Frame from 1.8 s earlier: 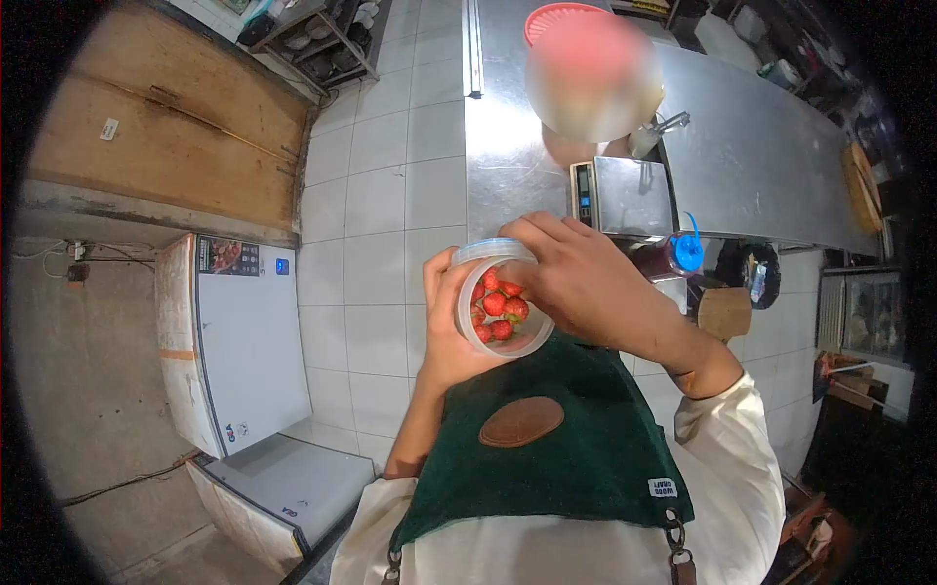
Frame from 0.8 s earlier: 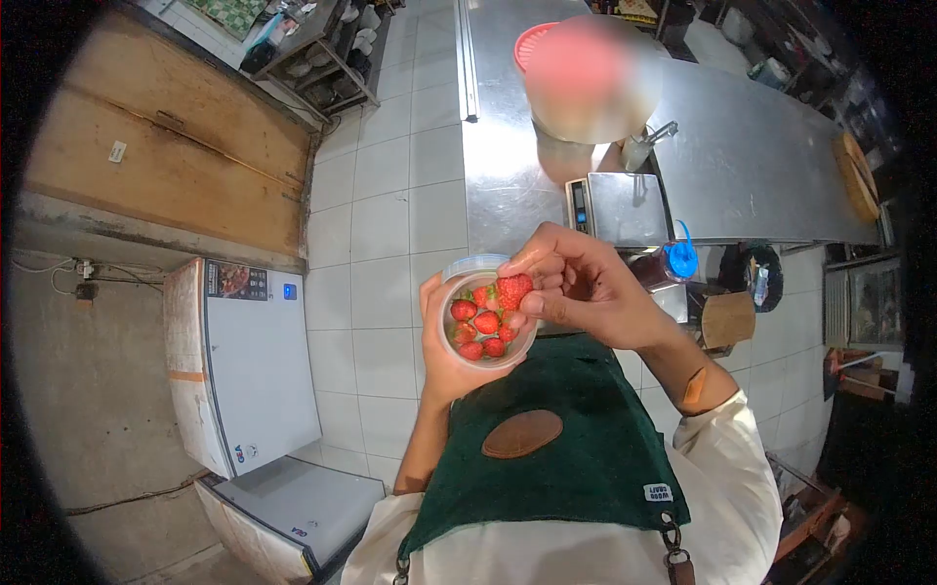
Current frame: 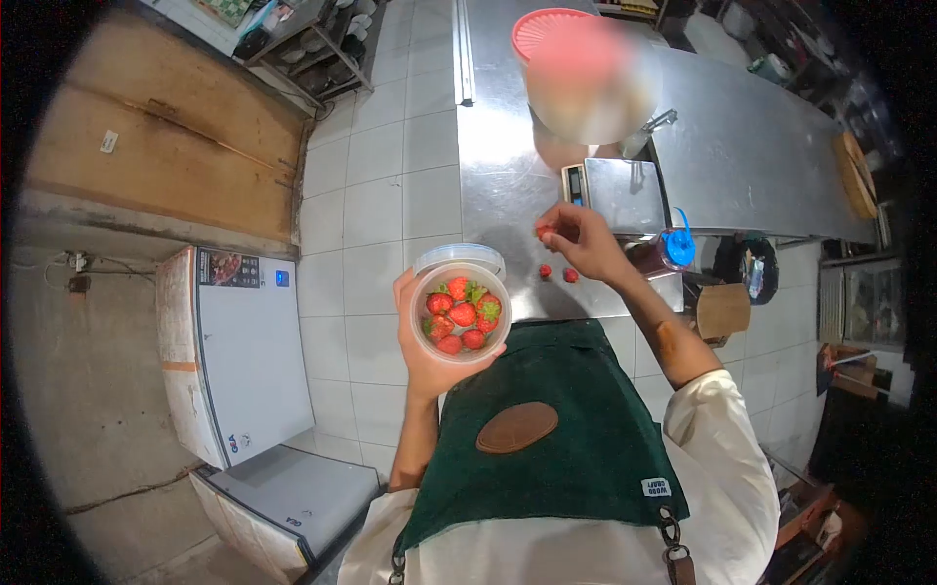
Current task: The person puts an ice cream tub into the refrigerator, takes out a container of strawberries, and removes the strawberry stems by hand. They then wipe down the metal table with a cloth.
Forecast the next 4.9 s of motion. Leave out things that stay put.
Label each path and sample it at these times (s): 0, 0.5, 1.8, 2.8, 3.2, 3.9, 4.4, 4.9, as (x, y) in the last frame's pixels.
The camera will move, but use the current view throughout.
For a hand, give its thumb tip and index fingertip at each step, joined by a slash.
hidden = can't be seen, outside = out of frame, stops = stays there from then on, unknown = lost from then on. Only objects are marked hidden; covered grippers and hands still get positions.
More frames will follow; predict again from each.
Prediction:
clear plastic strawberry container: (460, 312) (466, 330) (468, 324) (469, 322) (461, 321) (466, 317) (470, 312) (446, 311)
red strawberry: (545, 233) hidden hidden (567, 256) stops
red strawberry: hidden hidden hidden hidden hidden (471, 324) (499, 280) (561, 260)
left hand: (501, 341)/(442, 273) (508, 349)/(434, 282) (510, 336)/(437, 279) (510, 331)/(452, 275) (513, 339)/(452, 276) (512, 341)/(456, 276) (512, 338)/(448, 269) (489, 337)/(424, 277)
right hand: (546, 234)/(545, 226) (564, 250)/(560, 241) (511, 322)/(493, 284) (498, 348)/(472, 330) (473, 346)/(459, 330) (494, 330)/(464, 312) (509, 282)/(478, 276) (560, 263)/(562, 250)

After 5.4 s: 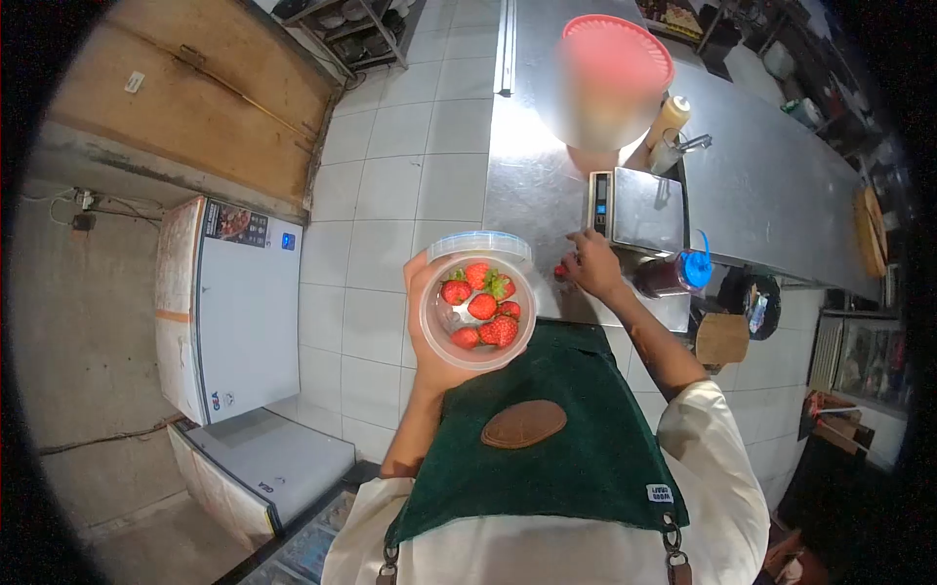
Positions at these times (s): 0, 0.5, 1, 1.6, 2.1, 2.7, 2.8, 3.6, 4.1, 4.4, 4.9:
clear plastic strawberry container: (477, 310) (488, 302) (483, 299) (492, 296) (483, 296) (474, 294) (480, 289) (538, 263) (547, 262) (555, 271) (520, 298)
clear lid with blue seal: (479, 243) (494, 239) (486, 241) (485, 236) (481, 240) (486, 242) (501, 237) (559, 214) (569, 208) (559, 199) (539, 230)
leafy strawberry: hidden hidden hidden (529, 254) (564, 236) (590, 290) (607, 303) hidden hidden hidden hidden
left hand: (519, 342)/(449, 257) (530, 318)/(479, 252) (523, 317)/(479, 255) (530, 328)/(475, 248) (522, 328)/(457, 250) (516, 327)/(466, 258) (521, 327)/(473, 252) (570, 305)/(527, 220) (577, 300)/(541, 213) (582, 300)/(543, 212) (561, 308)/(528, 234)
right hand: (571, 251)/(570, 237) (496, 322)/(499, 304) (499, 304)/(499, 290) (538, 264)/(514, 264) (563, 245)/(561, 233) (586, 294)/(583, 285) (602, 306)/(599, 304) (776, 324)/(768, 327) (749, 319)/(745, 316) (727, 264)/(717, 242) (551, 320)/(548, 310)

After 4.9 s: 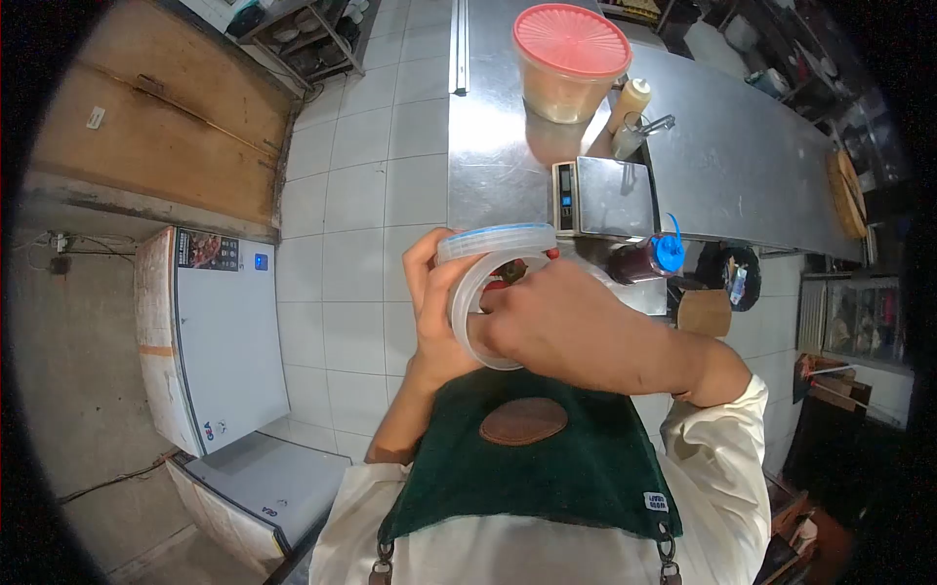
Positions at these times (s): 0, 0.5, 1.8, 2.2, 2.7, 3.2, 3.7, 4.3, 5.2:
clear plastic strawberry container: (483, 310) (487, 289) (478, 278) (490, 279) (497, 282) (482, 276) (485, 276) (463, 267) (486, 268)
clear lid with blue seal: (496, 238) (487, 221) (484, 218) (496, 220) (499, 223) (485, 213) (490, 216) (486, 215) (517, 222)
left hand: (528, 314)/(484, 245) (527, 303)/(470, 234) (523, 303)/(468, 231) (529, 305)/(482, 232) (528, 309)/(486, 236) (520, 301)/(472, 228) (518, 301)/(472, 230) (505, 315)/(460, 232) (531, 306)/(469, 205)
right hand: (517, 328)/(513, 319) (523, 306)/(517, 275) (498, 288)/(493, 255) (513, 283)/(504, 259) (526, 292)/(513, 266) (501, 275)/(493, 252) (516, 292)/(513, 272) (510, 222)/(515, 204) (536, 195)/(494, 230)

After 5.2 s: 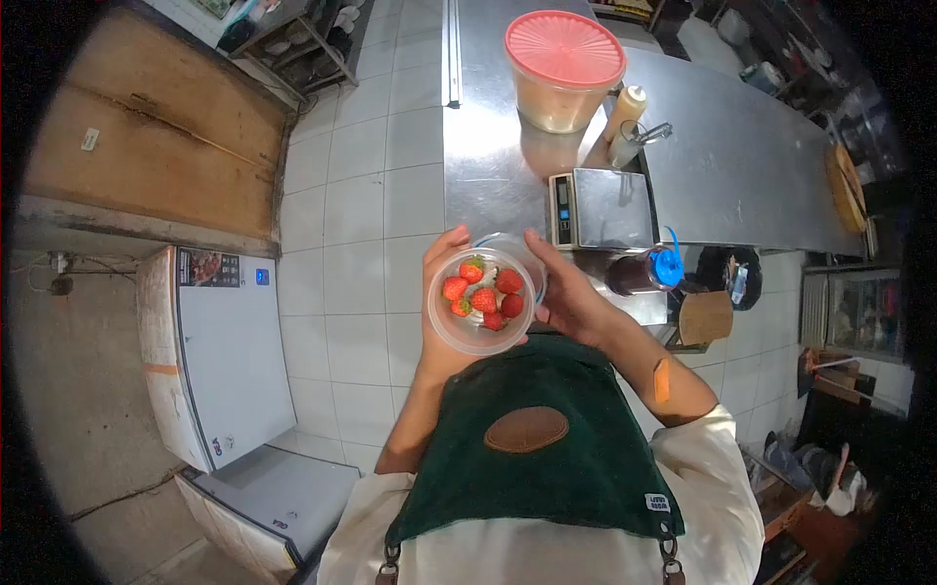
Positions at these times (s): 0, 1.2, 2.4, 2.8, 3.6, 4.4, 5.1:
clear plastic strawberry container: (482, 301) (482, 539) outside outside outside outside outside
left hand: (528, 336)/(463, 239) (515, 538)/(454, 537) outside outside outside outside outside
right hand: (531, 226)/(490, 260) (476, 419)/(478, 426) (497, 519)/(502, 513) (500, 535)/(507, 527) outside outside outside

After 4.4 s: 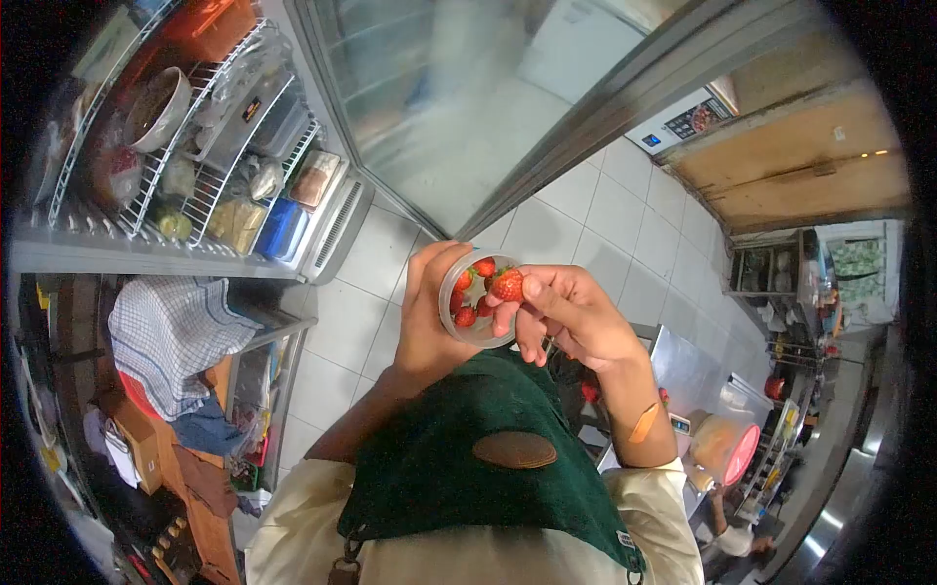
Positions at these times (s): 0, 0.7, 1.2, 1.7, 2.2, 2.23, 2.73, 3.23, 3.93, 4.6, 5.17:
clear plastic strawberry container: (479, 298) (485, 305) (490, 300) (467, 287) (318, 243) (312, 242) (297, 249) (316, 249) (188, 180) hidden hidden
plump red strawberry: (507, 284) (521, 310) (528, 300) (512, 298) (525, 299) (525, 297) (508, 303) (511, 328) (572, 321) hidden hidden
glass refrigerator door: (468, 95) (468, 95) (468, 95) (468, 95) (468, 95) (468, 95) (468, 95) (468, 95) (468, 95) outside outside
left hand: (503, 321)/(467, 242) (514, 333)/(477, 253) (523, 328)/(479, 251) (489, 313)/(445, 243) (363, 251)/(294, 220) (358, 251)/(290, 221) (343, 250)/(263, 225) (363, 250)/(289, 219) (211, 176)/(177, 188) unknown
right hand: (527, 273)/(497, 295) (518, 330)/(515, 292) (522, 320)/(525, 296) (516, 301)/(510, 286) (519, 301)/(527, 291) (519, 298)/(526, 288) (506, 314)/(511, 286) (510, 335)/(515, 313) (566, 314)/(575, 302) unknown

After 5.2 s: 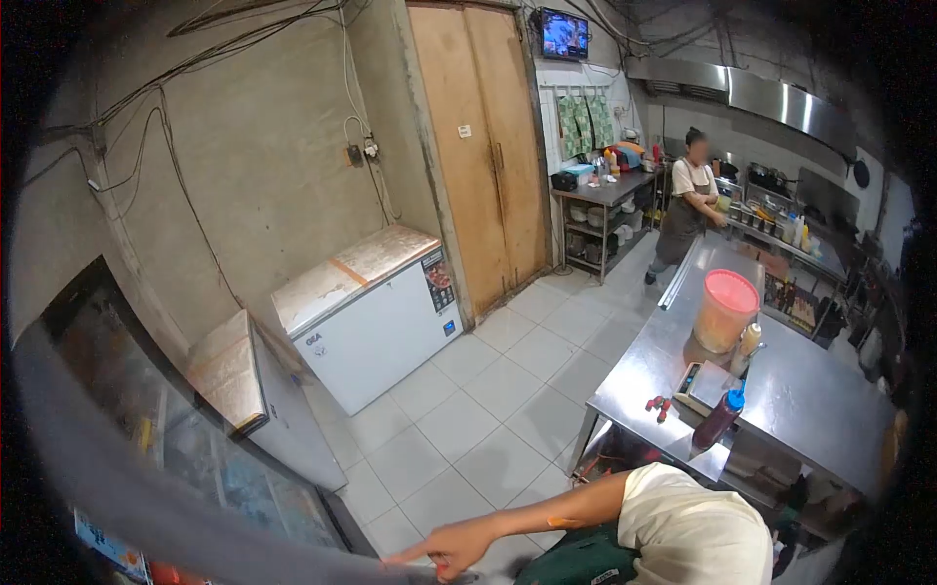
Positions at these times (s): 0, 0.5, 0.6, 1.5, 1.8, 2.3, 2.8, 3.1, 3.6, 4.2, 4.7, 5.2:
plump red strawberry: hidden hidden hidden (569, 496) (618, 437) hidden hidden hidden hidden hidden hidden hidden
left hand: (445, 582)/(423, 582) (456, 572)/(442, 573) (457, 572)/(445, 574) outside outside (507, 558)/(505, 559) (515, 510)/(511, 508) (519, 479)/(513, 474) (536, 419)/(532, 418) (656, 388)/(651, 376) (646, 406)/(638, 393) (680, 411)/(663, 379)
right hand: (445, 570)/(383, 553) (504, 556)/(488, 546) (506, 556)/(497, 546) (579, 491)/(563, 491) (635, 433)/(615, 430) (733, 312)/(717, 303) (738, 281)/(732, 284) (741, 270)/(729, 294) (678, 347)/(684, 346) (718, 502)/(716, 503) (807, 510)/(801, 510) (702, 531)/(700, 530)

